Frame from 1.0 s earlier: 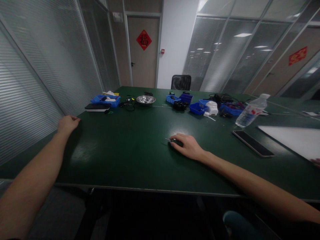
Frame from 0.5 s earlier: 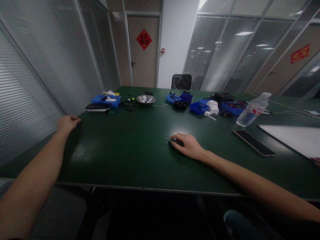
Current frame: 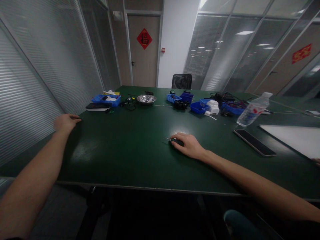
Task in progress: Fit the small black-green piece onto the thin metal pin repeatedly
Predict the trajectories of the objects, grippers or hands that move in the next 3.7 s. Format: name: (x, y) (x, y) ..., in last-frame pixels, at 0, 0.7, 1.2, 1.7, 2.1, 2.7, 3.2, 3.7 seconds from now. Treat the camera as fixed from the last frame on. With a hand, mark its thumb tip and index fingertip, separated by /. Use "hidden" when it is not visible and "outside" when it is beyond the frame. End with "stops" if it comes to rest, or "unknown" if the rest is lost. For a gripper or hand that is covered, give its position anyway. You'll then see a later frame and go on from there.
left hand: (81, 119)/(76, 118) (81, 119)/(78, 119) (81, 118)/(79, 119) (81, 119)/(80, 116) (81, 120)/(82, 116) (81, 120)/(82, 116) (80, 120)/(81, 117) (81, 121)/(81, 120)

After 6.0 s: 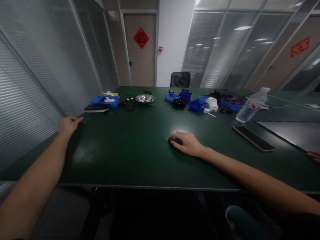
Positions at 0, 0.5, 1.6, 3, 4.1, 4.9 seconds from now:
left hand: (83, 118)/(78, 123) (85, 122)/(79, 122) (161, 147)/(161, 144) (158, 148)/(159, 145) stops
right hand: (172, 143)/(170, 139) (172, 143)/(169, 140) (173, 145)/(169, 141) (173, 148)/(169, 144) stops

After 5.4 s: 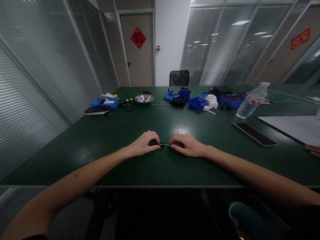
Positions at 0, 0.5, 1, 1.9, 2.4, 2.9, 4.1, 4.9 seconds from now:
black tool with thin metal pin: (177, 144) (175, 145) (177, 136) stops
black handheld holder: (156, 143) (158, 144) (157, 143) (163, 163) (121, 127) (80, 124) (79, 124) hidden
small black-green piece: (162, 144) (169, 159) (169, 159) hidden hidden hidden hidden hidden
left hand: (160, 148)/(159, 145) (163, 149)/(162, 147) (159, 148)/(161, 143) (164, 167)/(173, 166) (122, 131)/(125, 127) (83, 126)/(80, 124) (83, 125)/(78, 125) unknown
right hand: (172, 147)/(169, 145) (170, 148)/(168, 146) (174, 137)/(172, 135) stops

